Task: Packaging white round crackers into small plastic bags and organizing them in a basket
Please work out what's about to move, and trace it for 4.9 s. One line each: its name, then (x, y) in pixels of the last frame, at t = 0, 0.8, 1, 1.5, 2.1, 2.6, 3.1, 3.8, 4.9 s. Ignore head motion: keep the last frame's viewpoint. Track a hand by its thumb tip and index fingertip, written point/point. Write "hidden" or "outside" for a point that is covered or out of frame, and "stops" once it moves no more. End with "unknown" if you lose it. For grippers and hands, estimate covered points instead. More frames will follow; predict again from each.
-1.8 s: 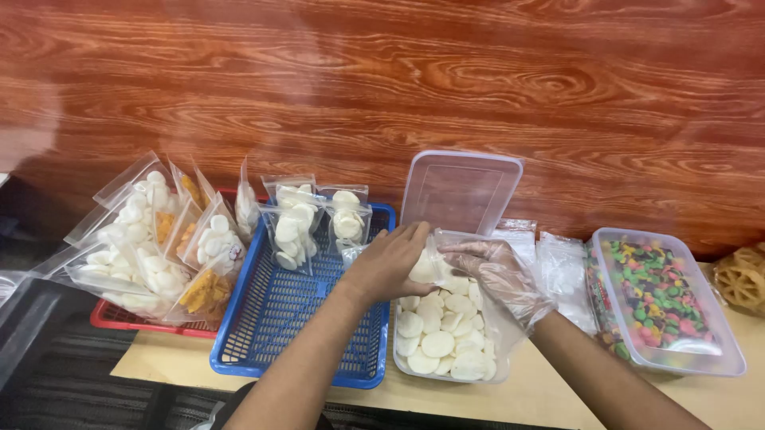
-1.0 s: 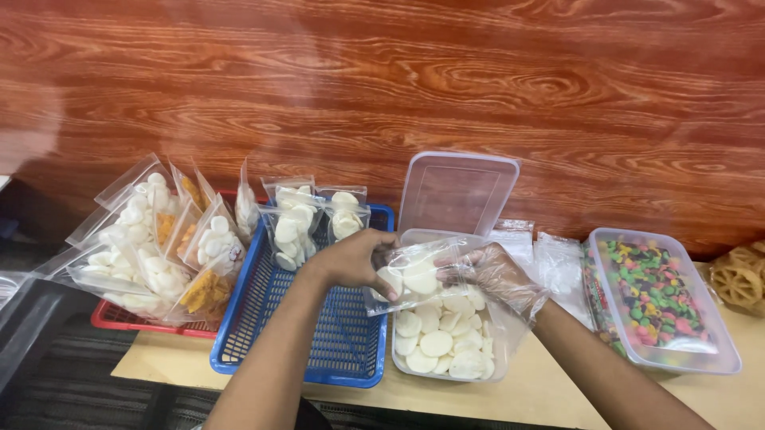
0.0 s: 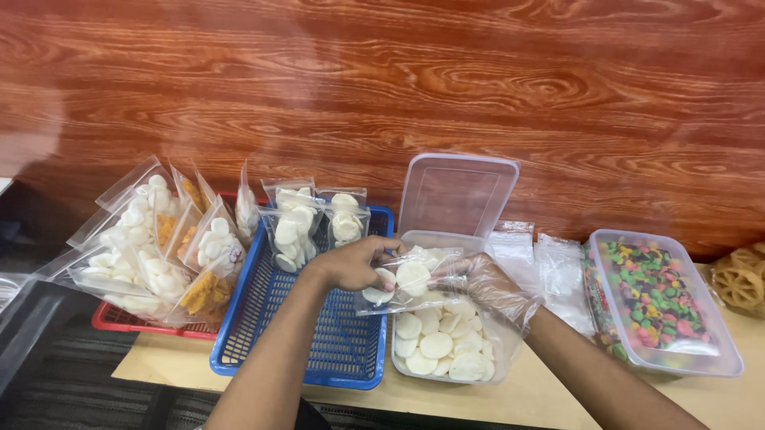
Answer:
left hand: (395, 291)/(402, 270) (396, 280)/(413, 263) (396, 283)/(411, 265) (381, 296)/(406, 274) (391, 281)/(409, 261) (396, 277)/(417, 255) (411, 271)/(422, 262) (407, 258)/(413, 258) (418, 263)/(421, 256)
right hand: (425, 286)/(426, 272) (429, 289)/(425, 280) (428, 289)/(425, 280) (428, 296)/(425, 283) (428, 287)/(424, 281) (433, 281)/(429, 273) (431, 281)/(429, 272) (446, 251)/(420, 277) (427, 284)/(422, 264)

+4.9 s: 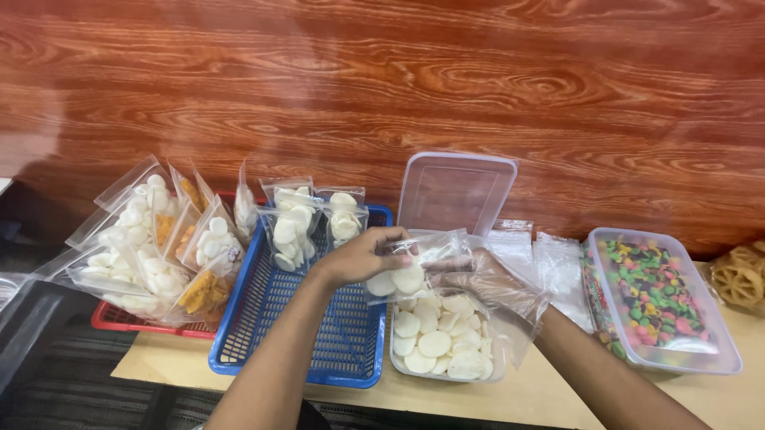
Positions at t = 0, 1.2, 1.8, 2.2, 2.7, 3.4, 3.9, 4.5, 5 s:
small clear zip bag of white crackers: (415, 269) (421, 261) (427, 261) (431, 259) (409, 253) (417, 256) stops
white round cracker: hidden hidden hidden hidden hidden (442, 305) (464, 241) (442, 246) hidden
left hand: (416, 262)/(419, 255) (399, 301)/(414, 249) (421, 305)/(414, 238) (440, 284)/(439, 223) (407, 274)/(404, 235) (433, 292)/(427, 219) (435, 285)/(430, 223) (439, 286)/(439, 226) (435, 286)/(434, 223)
right hand: (425, 283)/(421, 263) (445, 288)/(439, 281) (437, 265)/(427, 259) (433, 252)/(424, 243) (425, 320)/(429, 287) (444, 309)/(432, 298) (471, 242)/(467, 232) (458, 252)/(454, 241) (459, 254)/(444, 240)

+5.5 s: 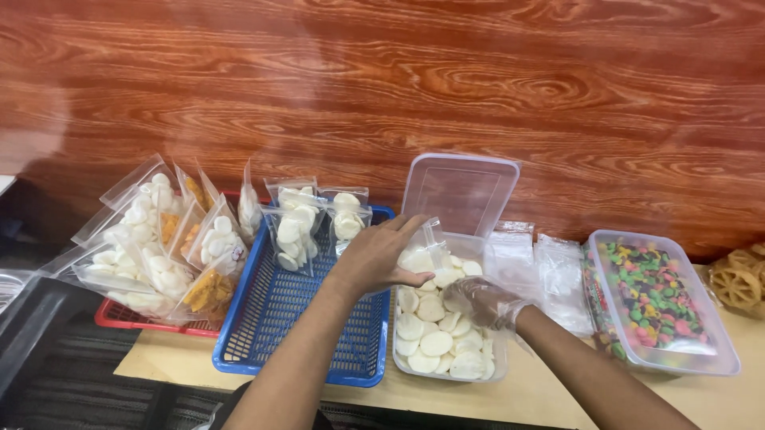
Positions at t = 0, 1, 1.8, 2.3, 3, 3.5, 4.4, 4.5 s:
white round cracker: hidden (471, 243) (431, 257) hidden hidden hidden hidden hidden
left hand: (434, 281)/(430, 218) (439, 282)/(436, 223) (443, 288)/(450, 227) (442, 288)/(445, 224) (434, 280)/(431, 220) (435, 281)/(434, 224) (443, 288)/(441, 230) (444, 288)/(443, 230)
right hand: (478, 316)/(459, 315) (477, 246)/(478, 229) (450, 256)/(443, 244) (459, 242)/(452, 236) (469, 314)/(455, 299) (454, 313)/(468, 295) (455, 253)/(462, 238) (453, 255)/(461, 240)

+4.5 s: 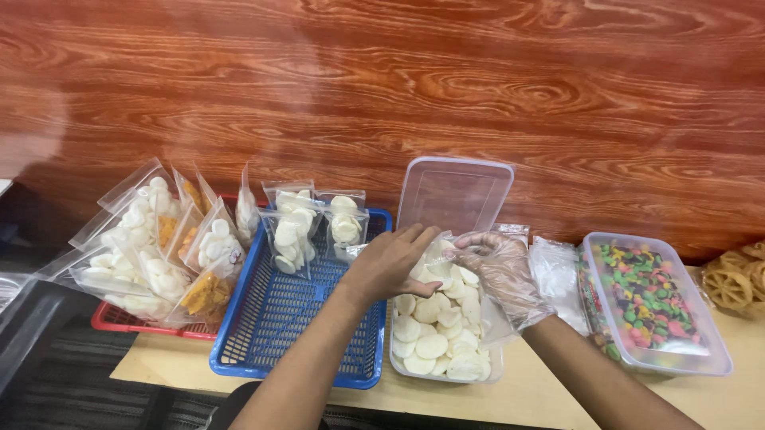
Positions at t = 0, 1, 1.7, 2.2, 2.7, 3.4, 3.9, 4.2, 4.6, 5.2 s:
small clear zip bag of white crackers: (424, 264) (431, 267) (428, 269) (418, 267) (406, 261) (406, 260) (407, 259) (413, 261) (423, 263) (427, 265)
left hand: (438, 289)/(437, 232) (445, 291)/(445, 231) (438, 297)/(435, 240) (426, 295)/(416, 246) (419, 284)/(406, 240) (419, 286)/(408, 241) (420, 285)/(408, 238) (425, 288)/(415, 236) (435, 289)/(430, 231) (438, 287)/(437, 225)
right hand: (447, 256)/(455, 242) (447, 263)/(450, 246) (459, 249)/(453, 246) (439, 293)/(444, 268) (449, 299)/(453, 269) (414, 293)/(417, 269) (444, 263)/(450, 244) (462, 244)/(462, 231) (444, 252)/(454, 238) (444, 252)/(449, 243)

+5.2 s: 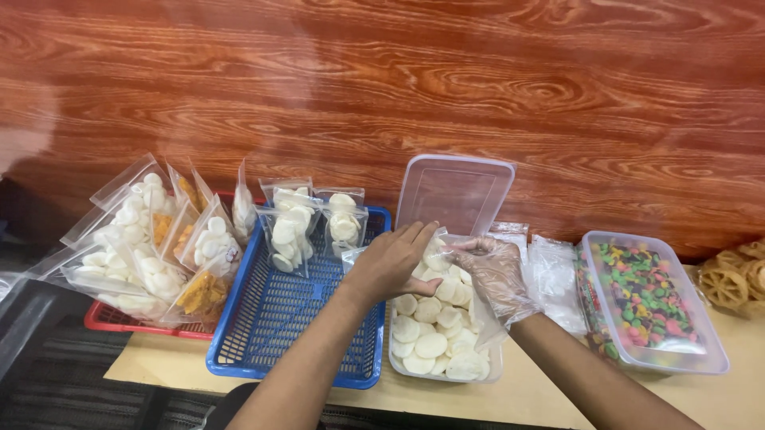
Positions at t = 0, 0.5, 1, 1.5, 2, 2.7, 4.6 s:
small clear zip bag of white crackers: (427, 263) (430, 264) (418, 268) (425, 287) (426, 285) (414, 274) (414, 268)
white round cracker: (436, 256) (432, 254) (426, 252) (438, 261) (438, 262) (424, 253) (419, 248)
left hand: (437, 286)/(436, 223) (442, 289)/(441, 225) (453, 267)/(426, 223) (464, 276)/(464, 260) (462, 271)/(462, 258) (442, 247)/(443, 251) (446, 263)/(438, 249)
right hand: (444, 249)/(449, 241) (440, 262)/(440, 247) (441, 248)/(444, 236) (447, 254)/(448, 236) (448, 254)/(451, 231) (452, 232)/(458, 216) (429, 288)/(440, 260)

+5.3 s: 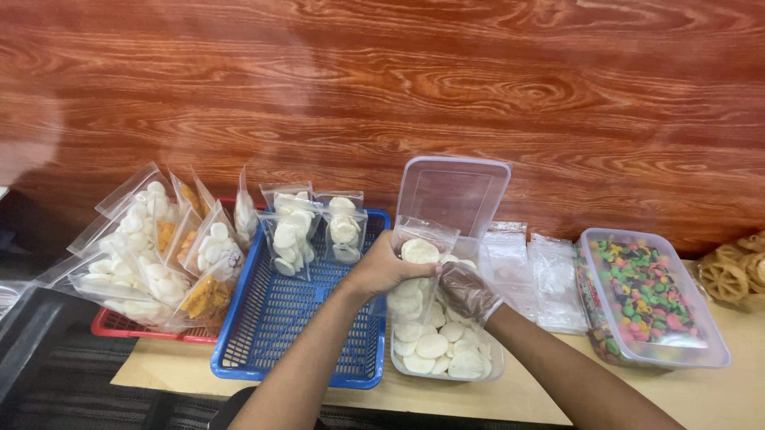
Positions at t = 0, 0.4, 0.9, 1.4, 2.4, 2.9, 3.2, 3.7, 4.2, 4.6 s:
small clear zip bag of white crackers: (415, 274) (419, 281) (422, 287) stops
white round cracker: (420, 252) (430, 263) (432, 269) (429, 270) hidden hidden hidden hidden hidden hidden
white round cracker: hidden (467, 235) (458, 256) (448, 266) (441, 259) (439, 262) (441, 262) hidden hidden hidden
left hand: (447, 271)/(440, 257) (450, 283)/(444, 269) (448, 290)/(448, 273) (449, 291)/(449, 273) (451, 285)/(450, 268) (455, 281)/(450, 261) (462, 280)/(457, 261) (460, 270)/(456, 258) (448, 292)/(452, 262) (459, 269)/(460, 263)
right hand: (431, 282)/(440, 274) (468, 237)/(471, 225) (458, 245)/(455, 236) (453, 254)/(451, 241) (449, 255)/(447, 232) (453, 252)/(447, 232) (452, 262)/(448, 230) (443, 275)/(436, 241) (453, 275)/(441, 233) (455, 275)/(438, 236)

